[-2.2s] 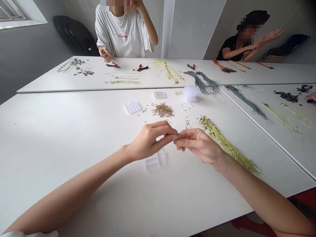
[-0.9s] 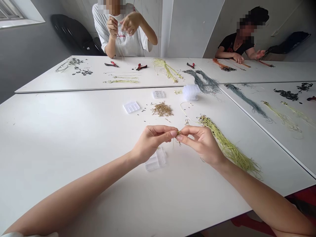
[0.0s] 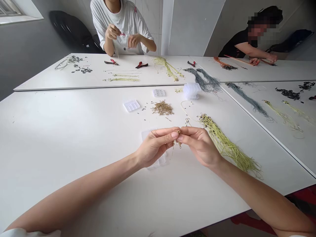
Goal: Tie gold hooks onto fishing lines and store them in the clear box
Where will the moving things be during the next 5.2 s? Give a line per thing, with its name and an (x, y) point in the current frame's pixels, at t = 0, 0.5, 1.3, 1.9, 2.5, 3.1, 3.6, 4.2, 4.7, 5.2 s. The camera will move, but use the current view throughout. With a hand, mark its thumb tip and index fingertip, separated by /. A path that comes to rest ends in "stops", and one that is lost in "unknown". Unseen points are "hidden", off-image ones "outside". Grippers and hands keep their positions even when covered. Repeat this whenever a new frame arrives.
yellow fishing line with gold hooks: (179, 134) (179, 134) (181, 130) (181, 129) (179, 131) (185, 126) (183, 128) (179, 133) (179, 133) (180, 129)
left hand: (178, 134)/(180, 137) (179, 134)/(181, 137) (180, 134)/(186, 139) (181, 136)/(185, 143) (179, 135)/(184, 144) (181, 137)/(185, 141) (175, 128)/(175, 131) (178, 134)/(177, 130) (177, 132)/(177, 130) (180, 136)/(184, 142)
right hand: (177, 137)/(175, 138) (178, 137)/(175, 139) (182, 130)/(183, 134) (181, 131)/(181, 133) (182, 131)/(179, 131) (187, 125)/(187, 128) (183, 128)/(183, 131) (178, 136)/(176, 136) (180, 133)/(177, 134) (183, 130)/(181, 133)

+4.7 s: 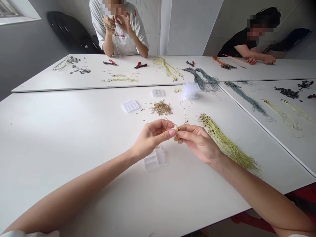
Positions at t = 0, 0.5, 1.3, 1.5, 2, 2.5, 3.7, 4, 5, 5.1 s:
yellow fishing line with gold hooks: (177, 133) (179, 129) (177, 129) (178, 129) (179, 129) (176, 130) (177, 134) (176, 135) (173, 140) (173, 141)
left hand: (176, 132)/(176, 130) (179, 136)/(183, 142) (177, 136)/(180, 145) (177, 136)/(179, 147) (176, 135)/(183, 144) (173, 132)/(174, 144) (176, 133)/(175, 124) (175, 133)/(176, 126) (168, 142)/(179, 131) (171, 144)/(178, 139)
right hand: (179, 134)/(176, 134) (181, 130)/(179, 133) (179, 132)/(176, 133) (179, 132)/(176, 134) (179, 131)/(176, 133) (179, 132)/(177, 135) (177, 136)/(174, 139) (176, 137)/(175, 141) (175, 141)/(177, 133) (175, 143)/(179, 134)

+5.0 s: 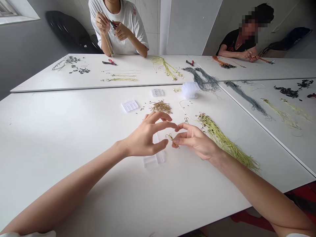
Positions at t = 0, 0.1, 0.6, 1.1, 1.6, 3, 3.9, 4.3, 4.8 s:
yellow fishing line with gold hooks: (172, 140) (172, 141) (174, 150) (172, 148) (163, 155) (151, 167) (152, 156) (154, 153) (155, 154)
clear compartment box with open lid: (153, 151) (153, 151) (153, 151) (153, 151) hidden (144, 157) (147, 154) (151, 153) (151, 153)
left hand: (167, 141)/(178, 130) (170, 143)/(177, 138) (172, 151)/(174, 154) (170, 145)/(173, 151) (160, 154)/(164, 162) (151, 169)/(151, 174) (152, 158)/(152, 165) (154, 154)/(154, 162) (156, 155)/(154, 164)
right hand: (174, 140)/(176, 132) (174, 142)/(178, 133) (173, 150)/(177, 138) (173, 135)/(170, 146) (164, 151)/(164, 164) (159, 166)/(154, 172) (158, 158)/(152, 160) (161, 157)/(154, 154) (162, 157)/(155, 155)

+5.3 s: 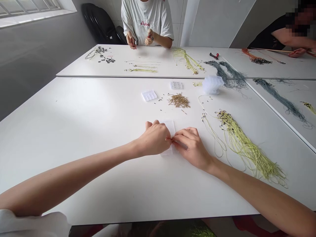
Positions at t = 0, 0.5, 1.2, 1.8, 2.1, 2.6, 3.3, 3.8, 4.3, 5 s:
left hand: (170, 140)/(168, 147) (169, 141)/(167, 147) (169, 141)/(166, 148) (170, 139)/(166, 145) (169, 140)/(167, 146) (170, 140)/(167, 147) (169, 141)/(168, 144) (170, 142)/(169, 143) (164, 145)/(172, 142) (162, 149)/(172, 151)

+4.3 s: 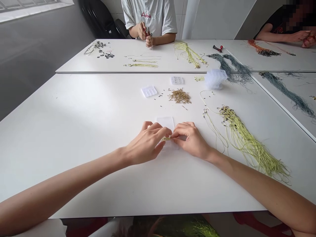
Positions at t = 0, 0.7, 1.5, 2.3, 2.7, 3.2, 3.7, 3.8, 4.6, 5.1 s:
left hand: (163, 141)/(171, 139) (161, 145)/(171, 147) (167, 147)/(173, 151) (162, 140)/(167, 137) (160, 137)/(166, 135) (155, 145)/(166, 145) (156, 147)/(163, 148) (156, 146)/(164, 147) (162, 150)/(167, 152) (162, 150)/(166, 152)
right hand: (172, 139)/(173, 142) (171, 138)/(173, 142) (172, 138)/(173, 143) (173, 139)/(173, 143) (173, 139)/(173, 143) (173, 139)/(174, 143) (173, 139)/(174, 143) (173, 139)/(173, 143) (173, 140)/(172, 141) (177, 143)/(172, 145)

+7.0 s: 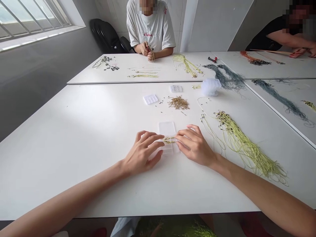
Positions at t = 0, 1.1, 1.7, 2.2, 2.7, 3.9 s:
yellow fishing line with gold hooks: (168, 141) (171, 127) stops
looped yellow fishing line: (215, 134) (218, 136) (218, 127) (240, 131) (197, 146) (196, 146)
left hand: (161, 152)/(166, 148) (161, 135)/(165, 132) (161, 135)/(165, 132) (171, 135)/(176, 133) (193, 126)/(196, 128) (170, 104)/(173, 106)
right hand: (179, 142)/(174, 141) (204, 114)/(203, 116) (225, 98)/(224, 99) (268, 95)/(260, 103) (201, 125)/(199, 129) (194, 127)/(192, 128)

